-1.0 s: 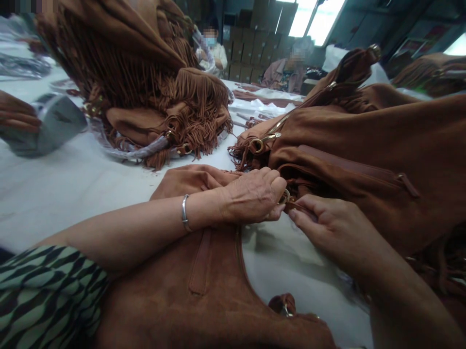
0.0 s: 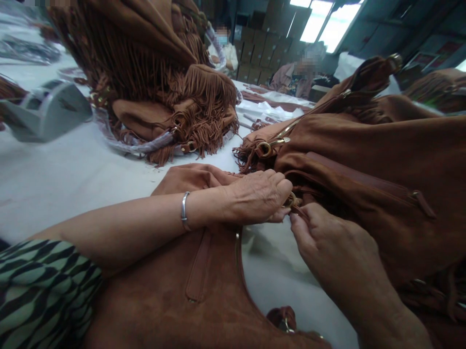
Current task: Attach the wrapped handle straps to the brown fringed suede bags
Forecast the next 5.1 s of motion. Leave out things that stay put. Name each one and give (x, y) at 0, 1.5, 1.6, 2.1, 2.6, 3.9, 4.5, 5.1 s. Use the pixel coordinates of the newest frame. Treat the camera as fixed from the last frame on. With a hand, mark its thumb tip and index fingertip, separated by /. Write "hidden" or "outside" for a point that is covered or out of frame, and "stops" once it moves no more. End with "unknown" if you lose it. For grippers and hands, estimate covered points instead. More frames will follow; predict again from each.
plastic-wrapped handle strap: (300, 212) (296, 213) (295, 212) (297, 208) (298, 209) (297, 211) (324, 272) (314, 285)
left hand: (286, 207)/(281, 194) (284, 207)/(280, 196) (282, 206)/(280, 195) (285, 200)/(280, 191) (284, 204)/(281, 197) (284, 207)/(283, 193) (282, 216)/(277, 202) (278, 214)/(273, 200)
right hand: (297, 217)/(302, 225) (295, 218)/(295, 223) (294, 216)/(296, 222) (293, 210)/(293, 217) (292, 209)/(291, 216) (293, 212)/(294, 220) (293, 201)/(291, 211) (275, 203)/(285, 216)

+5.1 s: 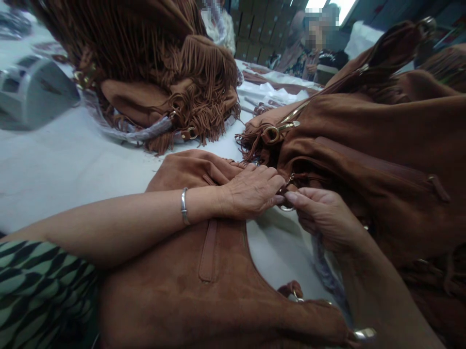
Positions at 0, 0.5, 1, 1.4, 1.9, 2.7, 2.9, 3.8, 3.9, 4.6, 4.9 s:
brown fringed suede bag: (206, 264) (204, 263) (205, 258) (204, 259) (204, 260) (204, 257) (206, 256) (207, 252) (206, 253) stops
plastic-wrapped handle strap: (325, 269) (320, 270) (336, 254) (290, 202) (285, 198) (319, 254) (317, 259) (329, 264) stops
left hand: (287, 202)/(281, 188) (295, 210)/(283, 189) (288, 197)/(277, 184) (279, 195)/(274, 184) (272, 196)/(274, 184) (271, 200)/(274, 194) (266, 202)/(268, 200) (294, 202)/(284, 192) (292, 206)/(283, 194) (285, 207)/(277, 200) (284, 207)/(276, 205)
right hand: (286, 191)/(294, 204) (292, 186)/(297, 199) (295, 194)/(294, 203) (291, 205)/(288, 210) (285, 201)/(285, 211) (290, 195)/(293, 206) (284, 197)/(289, 208) (297, 192)/(300, 206) (296, 193)/(297, 206) (293, 196)/(297, 213) (293, 197)/(292, 211)

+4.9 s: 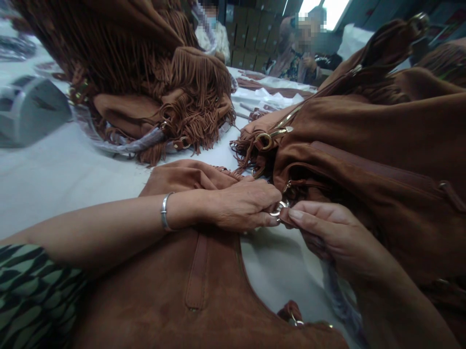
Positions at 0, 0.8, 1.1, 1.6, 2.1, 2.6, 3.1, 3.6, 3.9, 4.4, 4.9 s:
brown fringed suede bag: (197, 276) (196, 277) (195, 271) (200, 258) (188, 310) (188, 310) (188, 310) (188, 310) (188, 310) (195, 304) (193, 306)
plastic-wrapped handle strap: (333, 286) (334, 267) (361, 269) (341, 255) (410, 334) hidden (374, 270) (341, 284) (369, 249) (395, 272) (354, 240)
left hand: (278, 220)/(270, 217) (288, 216)/(274, 206) (290, 204)/(275, 198) (291, 180)/(273, 179) (386, 346)/(344, 294) unknown
right hand: (286, 210)/(288, 224) (299, 195)/(295, 206) (384, 200)/(353, 196) outside/(414, 331) outside/(391, 306) unknown

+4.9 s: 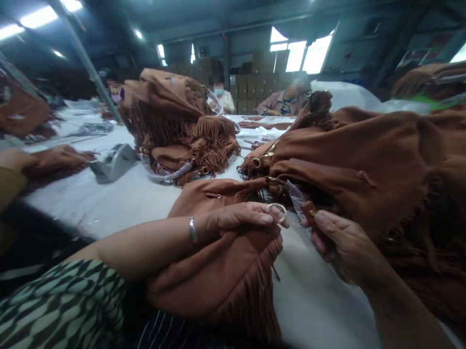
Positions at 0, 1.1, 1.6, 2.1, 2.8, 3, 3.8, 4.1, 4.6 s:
brown fringed suede bag: (215, 252) (210, 249) (203, 225) (206, 181) (199, 197) (197, 200) (194, 199) stops
plastic-wrapped handle strap: (299, 204) (282, 196) (274, 195) (285, 230) (259, 185) (262, 191) (265, 198) stops
left hand: (277, 221)/(283, 221) (272, 209)/(283, 236) (264, 277)/(257, 215) (242, 198)/(261, 183) (266, 219)/(254, 199) (267, 219)/(257, 202) (258, 218)/(260, 205) (242, 213)/(256, 190) (265, 215)/(256, 202)
right hand: (312, 211)/(304, 225) (283, 215)/(288, 221) (259, 207)/(278, 219) (260, 201)/(269, 206) (254, 196)/(264, 203) (255, 199)/(263, 207) (254, 202)/(260, 209) (253, 195)/(256, 202) (252, 197)/(257, 205)

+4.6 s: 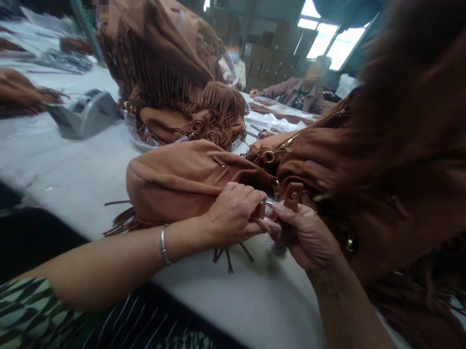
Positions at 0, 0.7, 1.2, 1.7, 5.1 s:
brown fringed suede bag: (189, 184) (185, 185) (185, 185) (183, 185) (180, 179)
plastic-wrapped handle strap: (288, 208) (285, 230) (275, 237) (266, 235) (262, 240)
left hand: (279, 228)/(265, 206) (267, 221)/(258, 210) (262, 222)/(256, 213) (257, 220)/(253, 212) (241, 256)/(249, 247)
right hand: (270, 205)/(271, 213) (283, 223)/(291, 246) (270, 233)/(292, 254) (265, 233)/(287, 254) (251, 231)/(252, 243)

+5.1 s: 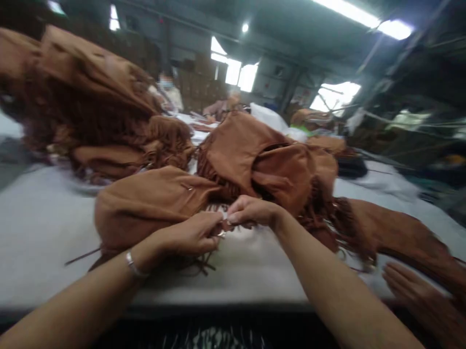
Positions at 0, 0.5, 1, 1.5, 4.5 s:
brown fringed suede bag: (157, 206) (157, 204) (158, 212) (158, 220) (155, 88)
plastic-wrapped handle strap: (229, 223) (226, 215) (242, 226) (260, 238) (191, 67)
brown fringed suede bag: (240, 145) (240, 145) (240, 145) (240, 145) (203, 168)
left hand: (220, 241)/(223, 234) (221, 233)/(216, 228) unknown
right hand: (222, 220)/(224, 228) (222, 212)/(225, 222) (408, 249)/(403, 242) (255, 224)/(254, 212) (270, 226)/(277, 207)

